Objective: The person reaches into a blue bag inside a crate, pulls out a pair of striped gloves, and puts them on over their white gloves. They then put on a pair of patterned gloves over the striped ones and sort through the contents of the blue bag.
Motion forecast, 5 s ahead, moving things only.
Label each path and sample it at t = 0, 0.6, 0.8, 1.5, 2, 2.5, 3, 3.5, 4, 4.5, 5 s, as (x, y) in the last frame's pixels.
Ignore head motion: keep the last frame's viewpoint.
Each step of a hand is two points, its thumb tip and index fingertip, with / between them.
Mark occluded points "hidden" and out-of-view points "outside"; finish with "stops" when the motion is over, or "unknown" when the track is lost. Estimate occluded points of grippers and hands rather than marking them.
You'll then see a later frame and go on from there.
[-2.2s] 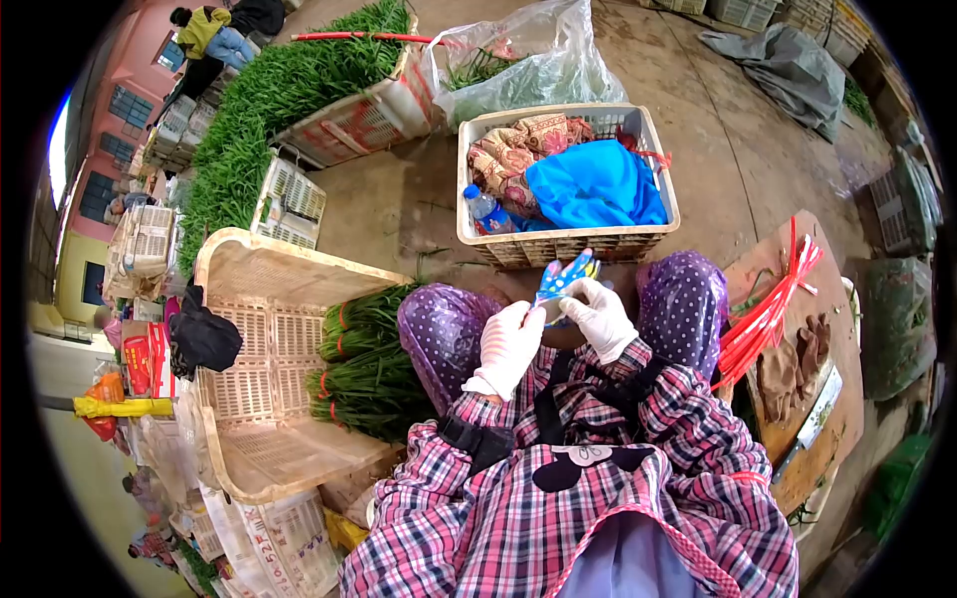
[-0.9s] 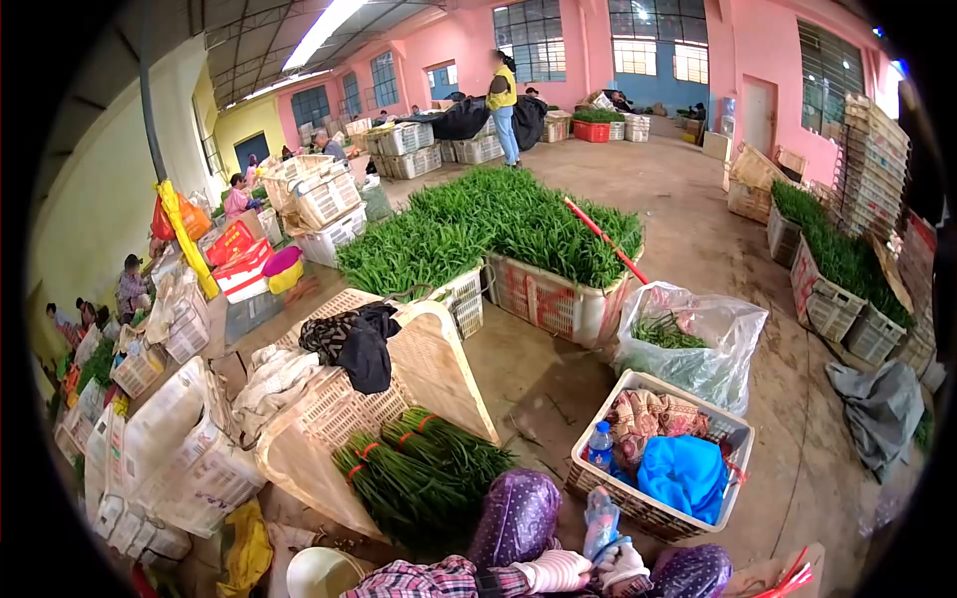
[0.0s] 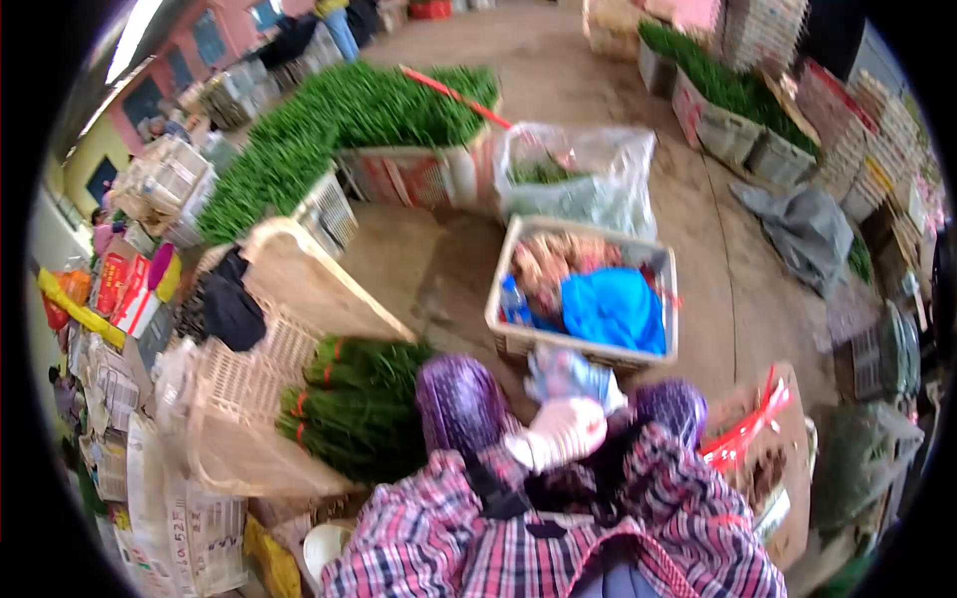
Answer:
blue floral glove: (573, 380) (619, 351) (631, 348) (623, 362) (605, 354) (581, 367) (577, 369) (562, 380) (602, 355) (598, 367) (590, 380)
left hand: (602, 420)/(591, 423) (627, 420)/(616, 419) (627, 425)/(614, 425) (619, 447)/(602, 443) (595, 390)/(591, 378) (579, 398)/(570, 389) (570, 395)/(563, 395) (556, 386)/(550, 390) (601, 400)/(595, 381) (589, 400)/(587, 391) (584, 395)/(582, 396)
right hand: (573, 367)/(555, 352) (623, 318)/(600, 293) (655, 300)/(620, 276) (647, 315)/(607, 283) (567, 345)/(569, 314) (561, 366)/(561, 349) (549, 365)/(547, 347) (541, 363)/(542, 353) (569, 339)/(573, 323) (565, 355)/(575, 354) (559, 375)/(564, 370)

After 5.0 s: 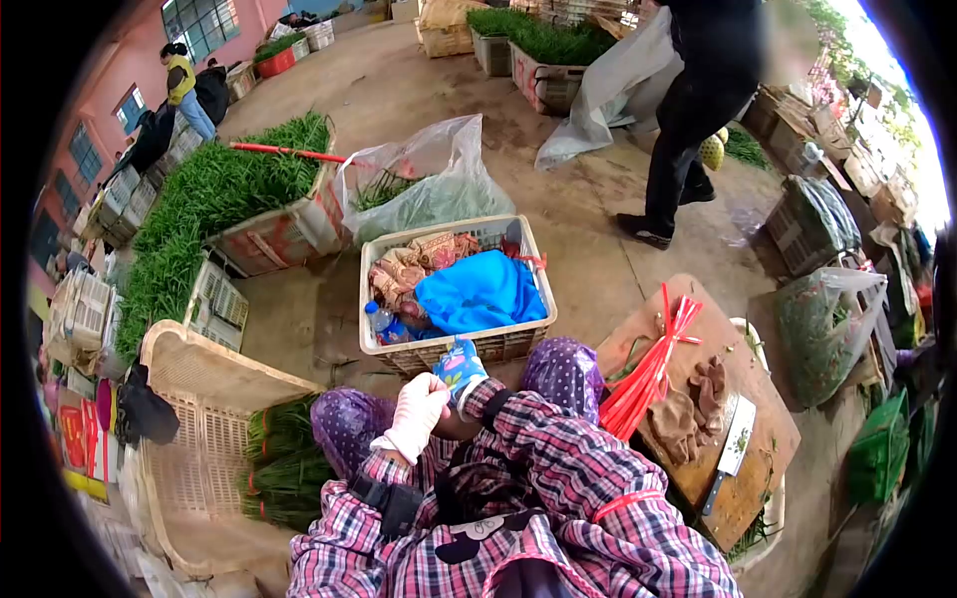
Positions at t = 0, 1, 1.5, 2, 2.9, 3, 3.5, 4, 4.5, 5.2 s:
blue floral glove: (461, 369) (445, 348) (451, 349) (425, 327) (432, 290) (430, 293) (416, 306) (472, 316) (482, 320) (465, 322)
left hand: (448, 386)/(447, 388) (447, 376)/(439, 379) (449, 354)/(443, 347) (477, 353)/(482, 354) (439, 334)/(433, 311) (437, 334)/(429, 320) (452, 333)/(461, 336) (454, 367)/(444, 343) (469, 372)/(464, 365) (450, 365)/(451, 368)
right hand: (435, 375)/(442, 367) (426, 344)/(417, 335) (426, 375)/(431, 362) (415, 366)/(410, 342) (406, 283)/(418, 245) (403, 289)/(416, 250) (408, 279)/(403, 251) (509, 258)/(454, 243) (510, 264)/(468, 249) (492, 265)/(448, 242)

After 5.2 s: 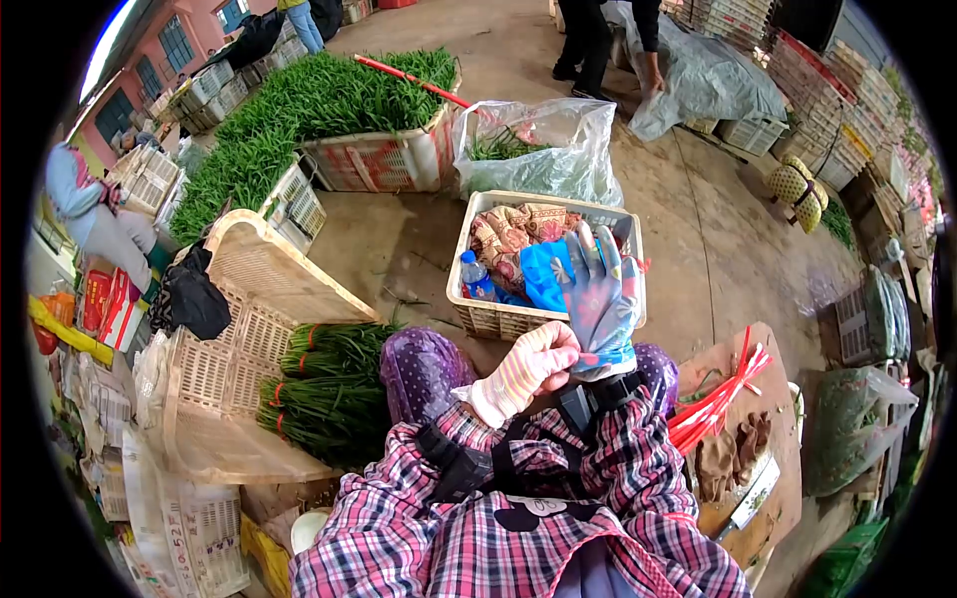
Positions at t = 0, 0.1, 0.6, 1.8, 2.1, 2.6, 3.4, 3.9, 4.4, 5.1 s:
blue floral glove: (601, 306) (604, 309) (591, 310) (579, 345) (571, 351) (568, 350) (554, 354) (544, 371) (548, 384) (773, 476)
left hand: (575, 344)/(573, 347) (580, 355)/(577, 356) (550, 345)/(556, 335) (556, 334)/(546, 315) (539, 320)/(531, 303) (520, 321)/(520, 307) (558, 382)/(551, 377) (543, 389)/(540, 392) (549, 397)/(545, 399) (621, 370)/(610, 392)
right hand: (643, 261)/(603, 224) (647, 261)/(606, 222) (649, 263)/(582, 230) (601, 294)/(548, 272) (586, 311)/(540, 277) (526, 324)/(551, 281) (522, 343)/(522, 332) (516, 373)/(511, 358) (543, 370)/(540, 343) (767, 446)/(786, 439)

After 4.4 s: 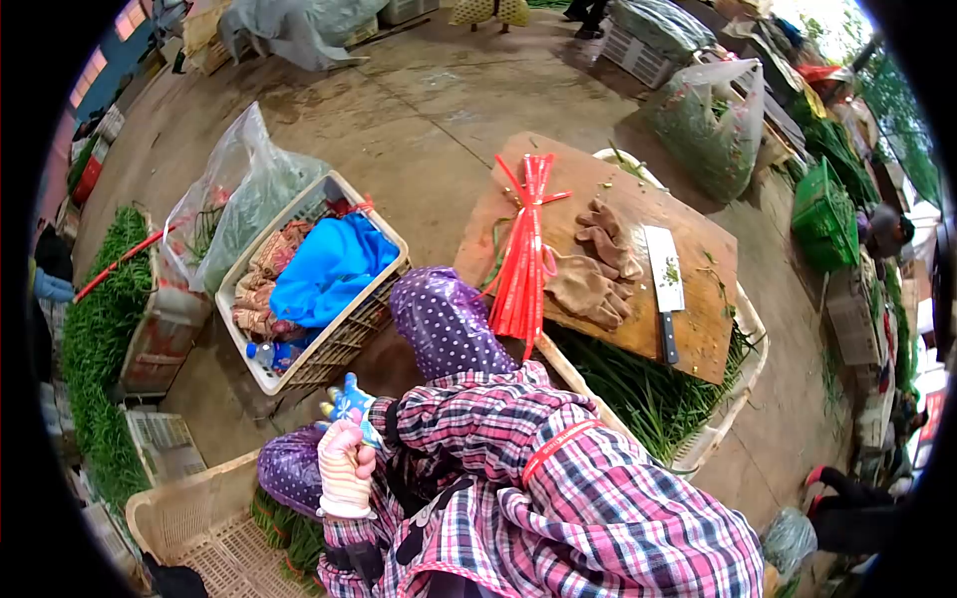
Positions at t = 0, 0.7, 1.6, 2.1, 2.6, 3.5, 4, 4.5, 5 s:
blue floral glove: (353, 407) (654, 259) (638, 295) (713, 244) (410, 179) (316, 223) (325, 278) (315, 260) (366, 269)
pair of brown gloves: (598, 266) (598, 266) (605, 276) (670, 198) (428, 160) (305, 248) (306, 303) hidden hidden
blue cloth bag: (332, 271) (332, 271) (332, 271) (329, 273) (320, 273) (284, 283) (281, 265) (299, 256) (341, 274)
left hand: (353, 425)/(351, 429) (343, 374)/(365, 393) (246, 419)/(254, 414) (277, 311)/(251, 308) (240, 294)/(254, 282) (231, 299)/(235, 304) (226, 297)/(230, 291) (270, 308)/(267, 298) (339, 325)/(345, 324)
right hand: (347, 394)/(325, 376) (616, 242)/(632, 216) (606, 289)/(605, 263) (687, 191)/(675, 179) (390, 92)/(357, 99) (295, 232)/(294, 238) (293, 279)/(292, 290) (300, 276)/(290, 274) (361, 281)/(363, 277)

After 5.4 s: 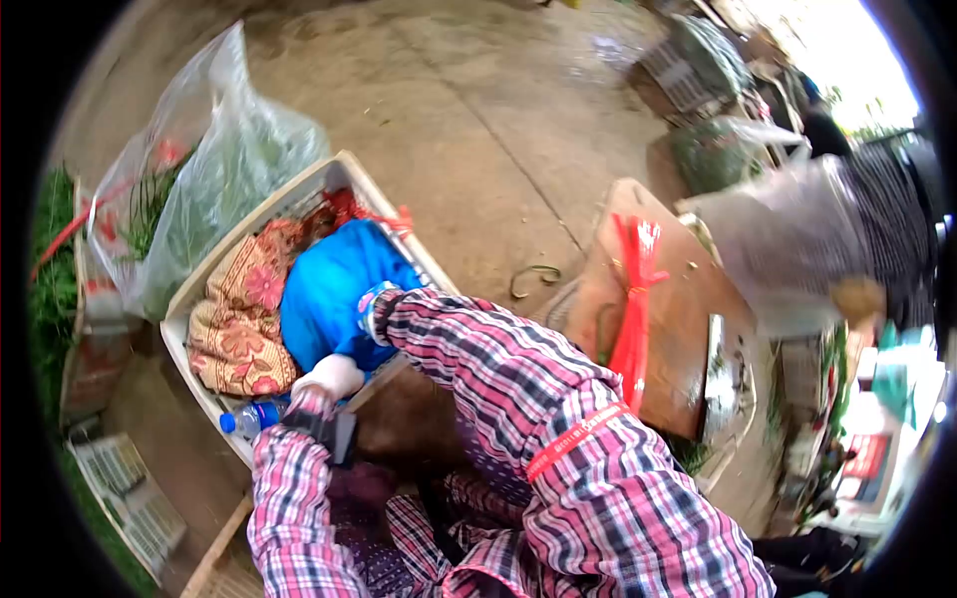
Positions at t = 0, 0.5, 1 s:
blue floral glove: (374, 306) (677, 400) (722, 413)
left hand: (357, 373)/(355, 374) (397, 497)/(389, 513) (565, 319)/(550, 320)
right hand: (379, 331)/(384, 325) (657, 405)/(645, 370) (720, 398)/(724, 391)

